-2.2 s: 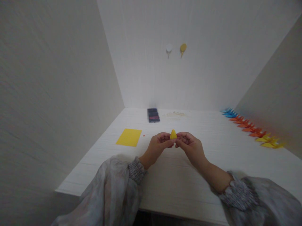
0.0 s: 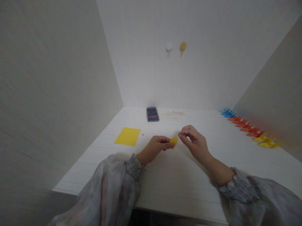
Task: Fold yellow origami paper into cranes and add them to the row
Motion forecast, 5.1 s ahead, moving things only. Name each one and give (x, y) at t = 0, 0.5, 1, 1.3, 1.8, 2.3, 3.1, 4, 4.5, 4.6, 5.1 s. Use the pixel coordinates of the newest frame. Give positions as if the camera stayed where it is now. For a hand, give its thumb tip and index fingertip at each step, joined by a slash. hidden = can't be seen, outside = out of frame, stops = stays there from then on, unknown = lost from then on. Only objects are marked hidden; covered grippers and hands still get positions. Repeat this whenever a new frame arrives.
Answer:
yellow origami crane: (174, 141) (173, 140) (174, 139) (173, 139) (168, 135) (172, 135) (172, 135) (172, 138) (173, 138) (173, 139) (173, 136)
left hand: (175, 144)/(174, 147) (175, 143)/(174, 145) (176, 144)/(175, 144) (176, 144)/(174, 145) (172, 139)/(169, 142) (173, 142)/(168, 134) (172, 141)/(170, 138) (173, 141)/(167, 134) (174, 142)/(165, 134) (173, 141)/(164, 134) (173, 139)/(171, 138)
right hand: (180, 135)/(180, 136) (177, 138)/(176, 138) (178, 135)/(179, 139) (176, 135)/(178, 139) (171, 142)/(173, 141) (174, 141)/(178, 135) (174, 141)/(175, 139) (175, 140)/(178, 136) (175, 140)/(180, 132) (174, 140)/(179, 132) (173, 139)/(176, 142)

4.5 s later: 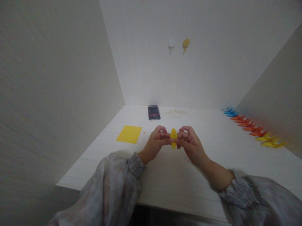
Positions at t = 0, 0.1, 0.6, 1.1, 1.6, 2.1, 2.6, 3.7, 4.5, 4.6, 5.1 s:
yellow origami crane: (174, 137) (174, 138) (174, 135) (171, 131) (173, 133) (173, 134) (174, 135) stops
left hand: (175, 141)/(166, 133) (174, 140)/(165, 133) (174, 138)/(172, 137) (173, 135)/(171, 135) (173, 137)/(174, 135) (174, 137)/(169, 131) (174, 139)/(171, 132) (173, 139)/(172, 136) (173, 138)/(172, 137) (174, 139)/(171, 136) (174, 138)/(168, 133)
right hand: (176, 139)/(181, 132) (175, 139)/(180, 131) (174, 138)/(177, 141) (174, 139)/(170, 138) (176, 137)/(178, 133) (176, 137)/(177, 132) (175, 138)/(176, 135) (177, 138)/(176, 137) (177, 140)/(176, 139) (175, 140)/(177, 136) (176, 138)/(176, 135)

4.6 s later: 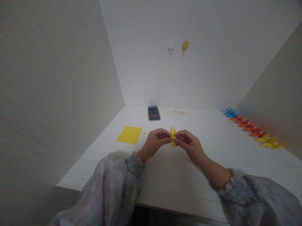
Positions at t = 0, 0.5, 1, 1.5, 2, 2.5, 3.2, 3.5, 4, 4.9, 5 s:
left hand: (173, 139)/(170, 136) (173, 138)/(167, 133) (173, 138)/(164, 133) (174, 140)/(164, 133) (172, 137)/(162, 131) (173, 138)/(161, 131) (175, 143)/(163, 133) (175, 144)/(164, 134) (173, 140)/(162, 132) (171, 136)/(170, 134) (172, 136)/(170, 133)
right hand: (175, 140)/(177, 136) (175, 138)/(175, 136) (174, 138)/(175, 138) (173, 139)/(174, 140) (173, 138)/(173, 140) (174, 138)/(173, 138) (176, 136)/(175, 137) (176, 136)/(176, 138) (174, 136)/(174, 140) (173, 141)/(171, 139) (174, 140)/(171, 139)

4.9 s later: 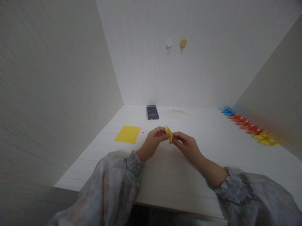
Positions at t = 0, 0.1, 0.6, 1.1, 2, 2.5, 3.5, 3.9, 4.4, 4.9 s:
yellow origami crane: (169, 134) (170, 134) (169, 134) (173, 135) (171, 140) stops
left hand: (170, 135)/(169, 132) (171, 135)/(169, 132) (169, 134)/(167, 133) (168, 135)/(167, 131) (172, 138)/(172, 142) (173, 138)/(173, 141) (173, 138)/(173, 138) stops
right hand: (172, 139)/(170, 138) (173, 139)/(170, 138) (174, 138)/(171, 135) (175, 134)/(175, 131) (174, 136)/(172, 137) (174, 138)/(175, 136) (177, 138)/(176, 139) (175, 136)/(175, 137) (174, 136)/(175, 139) (176, 133)/(176, 138)

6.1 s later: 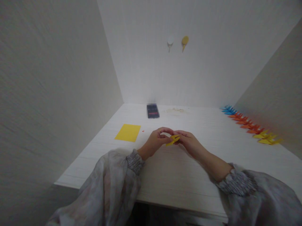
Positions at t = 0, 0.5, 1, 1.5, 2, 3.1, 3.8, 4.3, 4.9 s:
yellow origami crane: (174, 139) (170, 136) (174, 139) (174, 137) (173, 136) (175, 135) (176, 134) stops
left hand: (173, 140)/(172, 133) (170, 134)/(167, 130) (174, 136)/(170, 143) (173, 133)/(170, 141) (168, 129)/(170, 137) (169, 132)/(167, 138) (169, 130)/(164, 139) (165, 126)/(165, 138) (170, 134)/(165, 138)
right hand: (174, 134)/(171, 135) (172, 136)/(174, 140) (173, 135)/(175, 141) (176, 133)/(176, 139) (177, 134)/(173, 138) (178, 134)/(176, 138) (179, 133)/(177, 137) stops

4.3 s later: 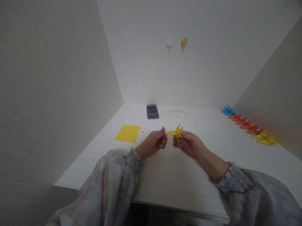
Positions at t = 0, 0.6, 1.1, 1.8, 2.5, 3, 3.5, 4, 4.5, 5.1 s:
yellow origami crane: (177, 132) (176, 134) (178, 132) (177, 131) (177, 131) (177, 132) (177, 131) (176, 133) (176, 134) (173, 138)
left hand: (164, 126)/(164, 138) (169, 134)/(164, 138) (163, 127)/(164, 136) (170, 134)/(168, 129) (169, 133)/(168, 131) (168, 132)/(168, 131) (162, 126)/(166, 127) (168, 131)/(167, 141) (168, 132)/(165, 138) (171, 135)/(169, 142)
right hand: (179, 132)/(179, 136) (179, 132)/(177, 135) (181, 132)/(181, 136) (179, 131)/(178, 134) (179, 131)/(178, 135) (179, 132)/(178, 135) (179, 131)/(178, 135) (179, 132)/(178, 135) (178, 132)/(178, 136) (174, 134)/(174, 140)

